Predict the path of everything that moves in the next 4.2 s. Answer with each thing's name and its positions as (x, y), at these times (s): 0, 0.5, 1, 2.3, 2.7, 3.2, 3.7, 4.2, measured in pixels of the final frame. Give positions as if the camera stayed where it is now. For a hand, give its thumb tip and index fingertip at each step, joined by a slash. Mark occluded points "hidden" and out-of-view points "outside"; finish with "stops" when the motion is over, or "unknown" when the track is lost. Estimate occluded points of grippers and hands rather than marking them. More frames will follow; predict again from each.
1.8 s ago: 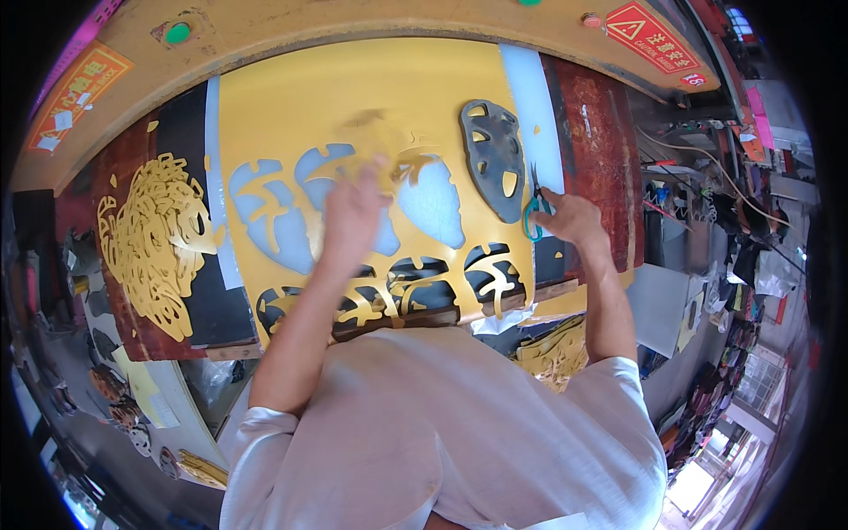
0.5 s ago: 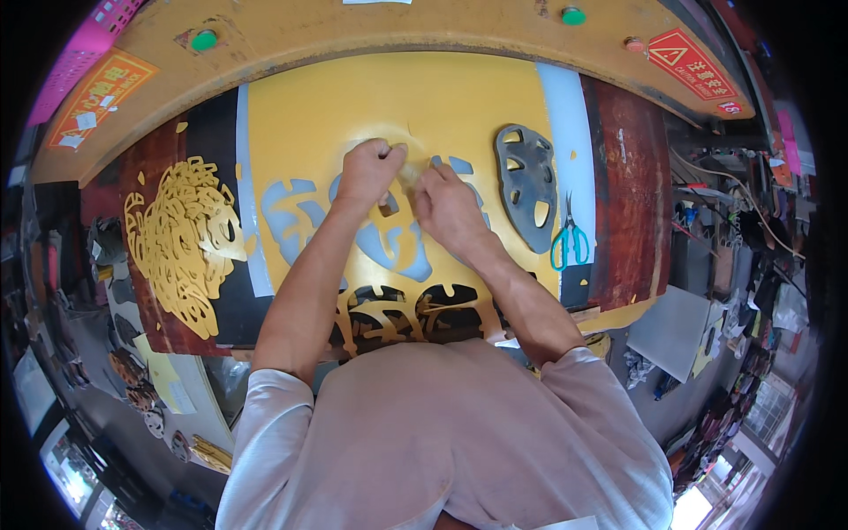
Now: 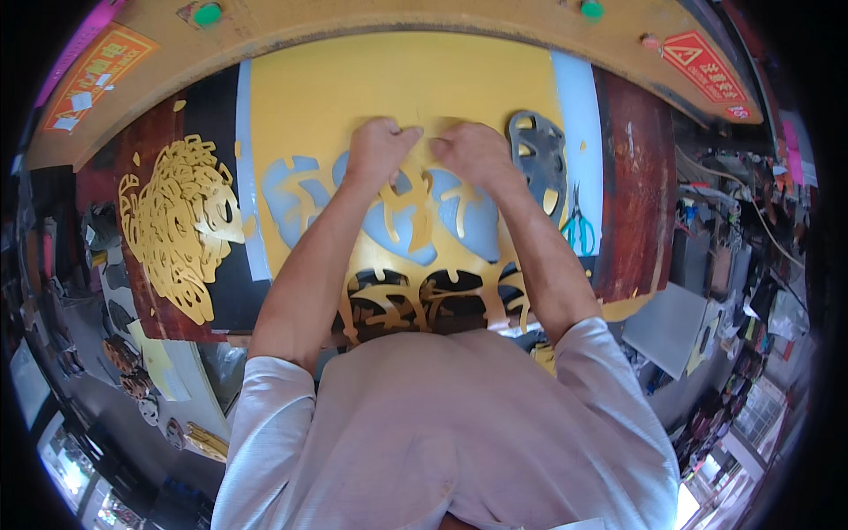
dark metal cutting die: (538, 162) (538, 162) (538, 162) (538, 162) (538, 162) (538, 165) (537, 166) (592, 177)
yellow cut-out piece: (413, 166) (421, 185) (436, 144) (393, 95) (398, 105) (382, 155) hidden hidden
left hand: (421, 131)/(398, 150) (387, 118)/(395, 146) (414, 178)/(403, 157) (426, 160)/(432, 193) (409, 180)/(419, 190) (413, 171)/(406, 143) (453, 259)/(442, 235) (439, 244)/(452, 230)
right hand: (433, 152)/(447, 160) (472, 170)/(466, 143) (428, 158)/(428, 152) (432, 112)/(437, 128) (444, 151)/(444, 145) (533, 209)/(534, 197) (515, 208)/(542, 172) (566, 199)/(586, 176)

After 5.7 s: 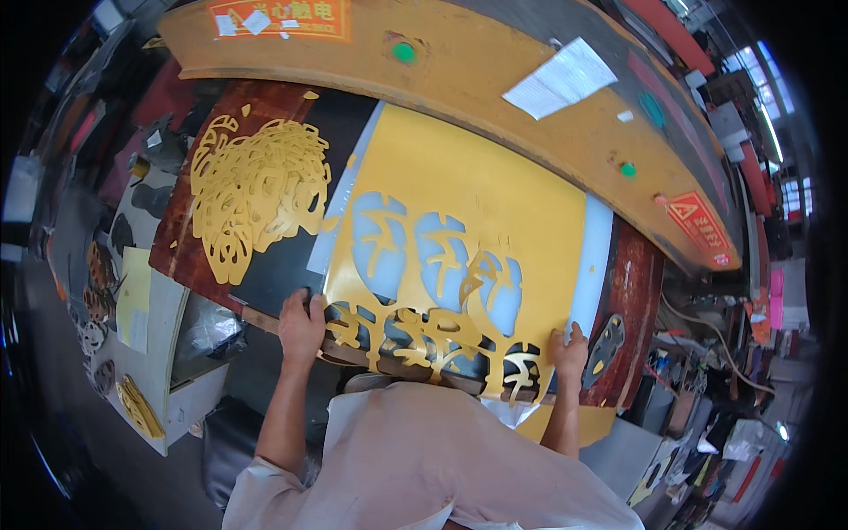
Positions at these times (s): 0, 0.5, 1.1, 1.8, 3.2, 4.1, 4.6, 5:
dark metal cutting die: (604, 350) (604, 350) (604, 350) (603, 345) (598, 389) (554, 272) (550, 266) (541, 293)
large yellow sheet with cutouts: (457, 245) (439, 247) (448, 255) (446, 254) (446, 253) (449, 252) stops
red-brown sliding press table: (437, 245) (437, 245) (437, 245) (437, 245) (437, 245) (437, 245) (452, 255) (444, 268)
left hand: (317, 295)/(312, 293) (303, 224)/(298, 248) (327, 254)/(321, 274) (330, 262)/(318, 275) (334, 256)/(324, 270) (330, 275)/(323, 283) (351, 321)/(346, 320) (351, 306)/(346, 306)
right hand: (559, 325)/(573, 317) (543, 325)/(537, 334) (559, 329)/(555, 337) (589, 350)/(602, 346) (611, 404)/(611, 381) (539, 304)/(561, 283) (595, 331)/(595, 324) (556, 314)/(577, 298)

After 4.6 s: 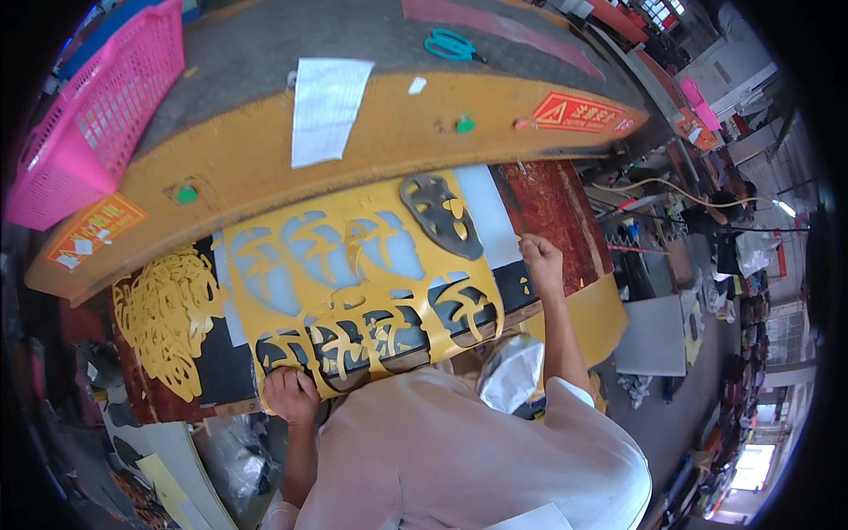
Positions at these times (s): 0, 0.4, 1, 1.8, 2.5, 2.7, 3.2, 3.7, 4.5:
dark metal cutting die: (441, 216) (449, 243) (451, 253) (437, 215) (455, 203) (449, 202) (527, 184) (545, 221) (544, 210)
large yellow sheet with cutouts: (351, 258) (351, 258) (351, 258) (351, 258) (351, 258) (351, 258) (354, 246) (359, 245) (366, 220)
red-brown sliding press table: (358, 265) (362, 281) (356, 285) (352, 272) (360, 262) stops
left hand: (299, 372)/(296, 373) (293, 360)/(290, 362) (298, 372)/(296, 378) (295, 358)/(292, 364) (294, 346)/(291, 353) (289, 346)/(287, 353) (234, 336)/(233, 344) (237, 300)/(245, 320) (270, 311)/(258, 292)
right hand: (521, 241)/(518, 235) (470, 251)/(482, 224) (467, 286)/(479, 241) (434, 239)/(447, 215) (471, 227)/(483, 211) (448, 245)/(466, 208) (515, 207)/(527, 191) (493, 276)/(489, 281) (527, 231)/(547, 215)

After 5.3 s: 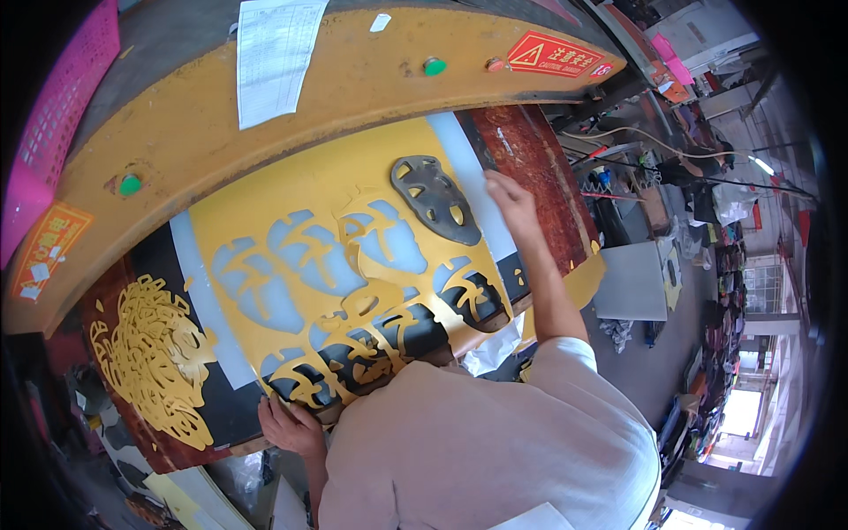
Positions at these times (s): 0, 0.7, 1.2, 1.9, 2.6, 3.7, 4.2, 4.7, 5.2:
dark metal cutting die: (435, 199) (435, 199) (435, 199) (435, 199) (557, 254) (569, 310) (557, 290) (550, 265) (550, 287)
red-brown sliding press table: (338, 272) (334, 242) (331, 247) (340, 276) (349, 298) stops
yellow cut-out piece: hidden hidden hidden hidden (550, 261) (344, 355) (321, 374) (360, 364) (370, 400)
left hand: (289, 408)/(271, 398) (233, 334)/(221, 322) (221, 320)/(210, 307) (289, 380)/(273, 369) (452, 338)/(451, 336) (344, 381)/(352, 395) (308, 435)/(293, 424) (337, 379)/(337, 375) (343, 404)/(344, 395)
right hand: (486, 193)/(483, 180) (440, 156)/(453, 123) (453, 211)/(455, 199) (469, 251)/(478, 224) (561, 250)/(553, 222) (594, 300)/(565, 291) (581, 283)/(551, 268) (543, 273)/(552, 255) (391, 435)/(392, 430)

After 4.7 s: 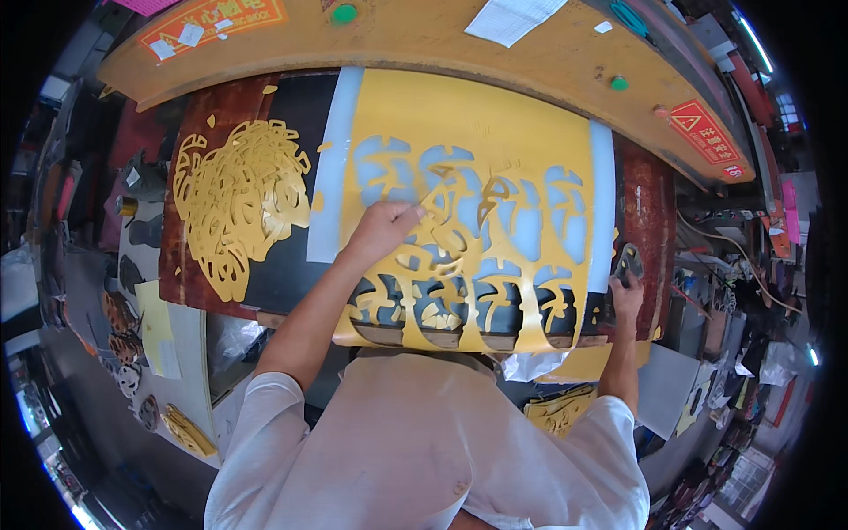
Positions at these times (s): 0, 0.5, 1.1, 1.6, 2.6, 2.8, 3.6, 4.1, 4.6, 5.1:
dark metal cutting die: (628, 268) (621, 284) (621, 284) (621, 284) (621, 284) (621, 284) (620, 266) (621, 266) (653, 308) (634, 307)
large yellow sheet with cutouts: (470, 199) (470, 199) (470, 199) (470, 199) (476, 231) stops
yellow cut-out piece: (440, 232) (449, 232) (246, 205) hidden hidden hidden hidden hidden hidden hidden
left hand: (421, 217)/(419, 222) (424, 219)/(426, 220) (310, 188)/(300, 162) (303, 282)/(301, 267) (506, 211)/(495, 194) (538, 297)/(525, 292) (491, 273)/(485, 242) (490, 276)/(485, 243) (494, 270)/(487, 237) (404, 255)/(397, 234)
right hand: (619, 273)/(632, 265) (444, 278)/(449, 272) (429, 312)/(427, 308) (511, 319)/(511, 314) (571, 308)/(573, 306) (584, 307)/(584, 302) (608, 278)/(619, 262) (599, 266)/(625, 261) (664, 308)/(664, 287) (656, 313)/(650, 292)

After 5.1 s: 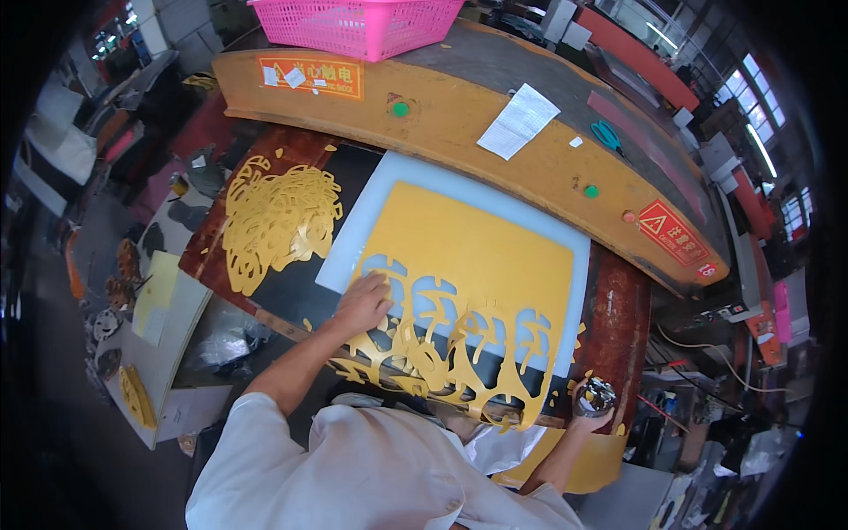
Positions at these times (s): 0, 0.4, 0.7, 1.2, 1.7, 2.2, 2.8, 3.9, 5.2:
dark metal cutting die: (595, 396) (583, 342) (481, 265) (410, 208) (420, 219) (420, 219) hidden hidden (430, 298)
large yellow sheet with cutouts: (457, 298) (457, 298) (457, 298) (457, 298) (457, 298) (457, 298) (457, 298) (457, 298) (448, 378)
red-brown sliding press table: (437, 285) (437, 285) (437, 285) (437, 285) (427, 303) (436, 280) (462, 268) (438, 264) (400, 348)
left hand: (393, 303)/(393, 285) (457, 237)/(453, 218) (439, 368)/(441, 366) (309, 320)/(309, 322) (317, 318)/(311, 326) (330, 277)/(321, 290) (342, 237)/(333, 250) (343, 239)/(334, 251) (404, 331)/(402, 319)
right hand: (618, 404)/(614, 385) (615, 359)/(588, 320) (500, 267)/(492, 256) (401, 237)/(418, 216) (504, 305)/(510, 303) (459, 336)/(461, 328) (541, 271)/(555, 262) (503, 307)/(504, 314) (425, 310)/(427, 284)

